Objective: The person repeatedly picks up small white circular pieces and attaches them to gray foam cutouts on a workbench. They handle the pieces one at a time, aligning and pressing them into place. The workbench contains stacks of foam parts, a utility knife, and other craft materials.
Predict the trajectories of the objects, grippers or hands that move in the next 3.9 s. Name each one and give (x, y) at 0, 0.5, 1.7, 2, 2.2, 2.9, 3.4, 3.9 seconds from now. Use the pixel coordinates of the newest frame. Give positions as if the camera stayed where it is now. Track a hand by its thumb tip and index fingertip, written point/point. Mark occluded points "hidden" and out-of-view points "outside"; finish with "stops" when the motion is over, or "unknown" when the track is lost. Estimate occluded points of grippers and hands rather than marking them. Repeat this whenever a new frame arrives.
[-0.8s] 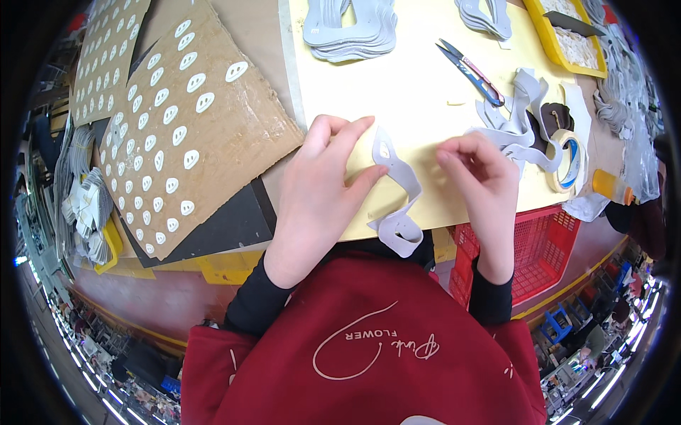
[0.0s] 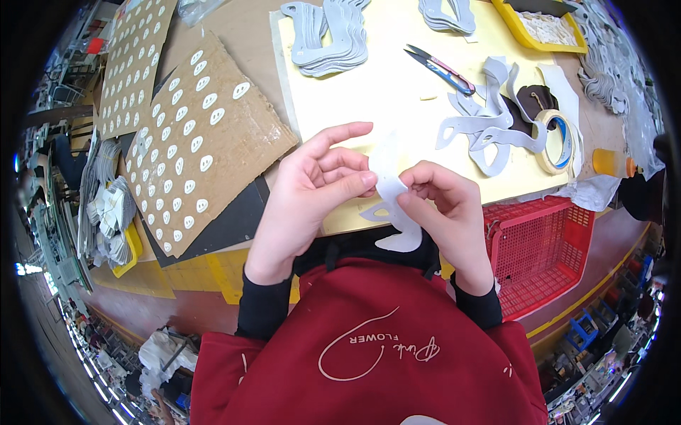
gray foam cutout: (392, 193) (417, 212) (420, 214) (419, 217) (422, 226) (417, 226) (424, 224) (415, 230)
small white oval piece: hidden (419, 187) (421, 197) (421, 198) (420, 212) (419, 210) (419, 209) (412, 222)
left hand: (371, 178)/(365, 127) (404, 199)/(408, 183) (408, 205)/(405, 205) (409, 209)/(409, 207) (410, 217)/(418, 223) (393, 210)/(393, 213) (409, 202)/(404, 221) (409, 203)/(399, 223)
right hand: (397, 197)/(391, 183) (415, 202)/(420, 206) (416, 214)/(434, 221) (415, 213)/(433, 223) (422, 223)/(439, 232) (408, 222)/(417, 219) (415, 214)/(416, 226) (416, 220)/(416, 241)

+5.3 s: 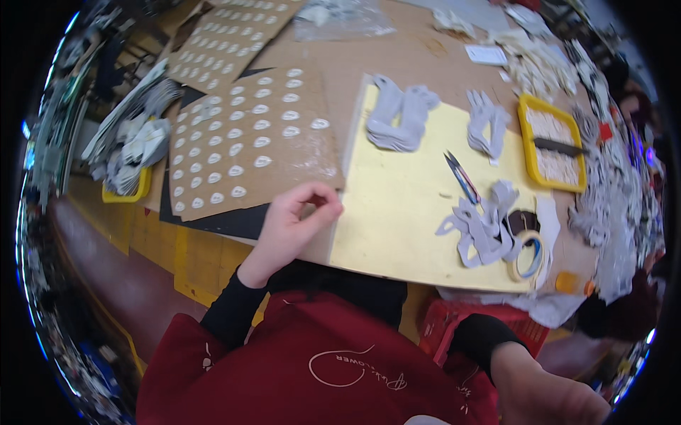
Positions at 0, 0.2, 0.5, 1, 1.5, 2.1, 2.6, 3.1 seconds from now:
cardboard sheet with white pieces and a bare corner: (253, 141) (253, 141) (258, 141) (272, 123) (288, 120) (382, 106) (500, 376) (459, 345)
cardboard sheet covered with white pieces: (229, 40) (229, 40) (229, 40) (229, 40) (229, 40) (229, 40) (237, 28) (232, 14)
left hand: (325, 205)/(326, 201) (216, 176)/(206, 165) (176, 186)/(166, 179) (181, 175)/(195, 165) (211, 174)/(224, 164) (162, 127)/(177, 117) (182, 63)/(189, 70) (185, 53)/(184, 45)

